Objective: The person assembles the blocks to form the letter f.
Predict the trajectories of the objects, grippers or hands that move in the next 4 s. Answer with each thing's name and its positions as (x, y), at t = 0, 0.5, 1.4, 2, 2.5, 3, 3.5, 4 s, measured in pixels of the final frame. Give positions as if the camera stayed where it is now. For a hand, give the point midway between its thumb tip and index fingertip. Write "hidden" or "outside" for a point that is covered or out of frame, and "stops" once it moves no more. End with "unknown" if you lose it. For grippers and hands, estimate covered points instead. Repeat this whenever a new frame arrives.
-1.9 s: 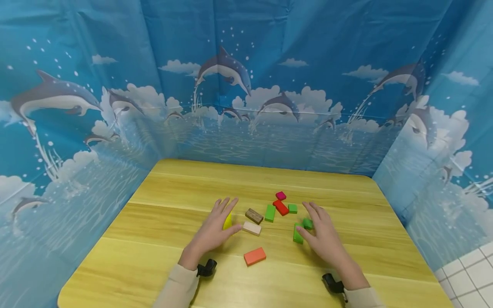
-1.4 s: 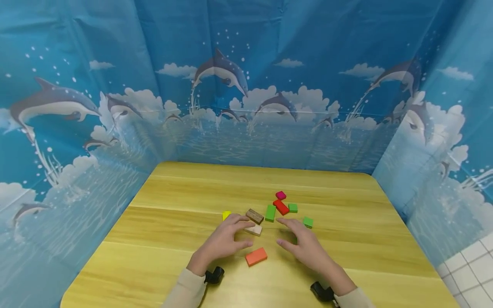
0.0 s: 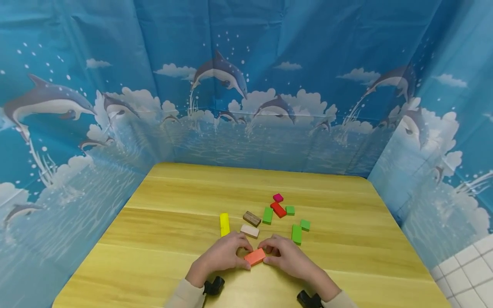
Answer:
left hand: (261, 261) (265, 258) (265, 255) (266, 256) (263, 245) (245, 225) (236, 222) (235, 225)

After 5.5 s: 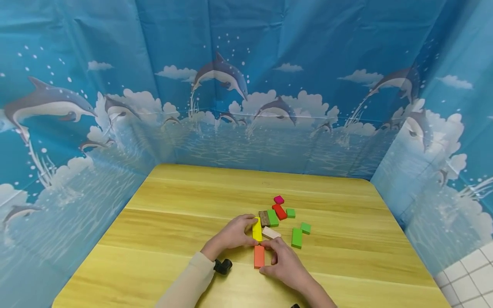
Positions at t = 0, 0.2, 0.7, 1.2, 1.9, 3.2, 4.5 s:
pale wooden block: (271, 234) (271, 234) (271, 234) (271, 234) (274, 236) (274, 237) (273, 216)
right hand: (267, 258) (268, 256) (268, 255) (268, 255) (280, 242) (280, 236) (280, 214)

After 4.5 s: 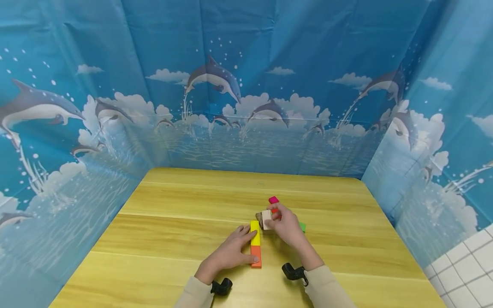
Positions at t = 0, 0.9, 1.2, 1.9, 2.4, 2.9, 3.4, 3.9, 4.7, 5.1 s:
pale wooden block: (267, 219) (255, 205) (251, 205) (253, 212) stops
right hand: (274, 215) (261, 201) (256, 202) (259, 209) (260, 210) (261, 211) (264, 205) (268, 215) (268, 221) (269, 217)

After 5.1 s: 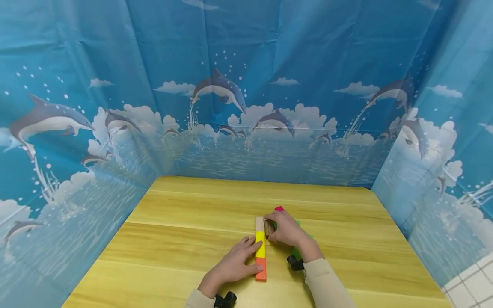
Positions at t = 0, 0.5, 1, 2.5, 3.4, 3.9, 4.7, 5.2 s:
dark brown wooden block: (268, 228) (267, 223) (263, 220) (244, 215) (243, 218) (244, 220) stops
right hand: (273, 227) (270, 220) (266, 219) (249, 210) (252, 213) (253, 215) (255, 215) (261, 206)

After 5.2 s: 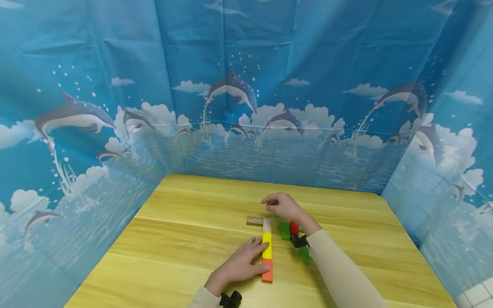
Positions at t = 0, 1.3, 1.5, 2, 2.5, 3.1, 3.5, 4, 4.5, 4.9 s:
green rectangular block: hidden (284, 231) (285, 231) (285, 231) (284, 233) (284, 232) (282, 227) (280, 223) stops
right hand: (271, 205) (291, 228) (290, 228) (289, 228) (288, 230) (289, 225) stops

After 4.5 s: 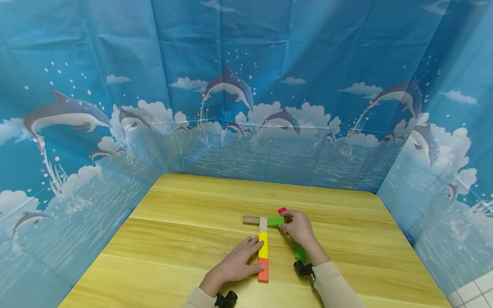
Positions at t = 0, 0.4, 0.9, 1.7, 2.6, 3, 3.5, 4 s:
right hand: (288, 220) (287, 221) (287, 223) (286, 219) (303, 226) (307, 237) (306, 248) (304, 249)

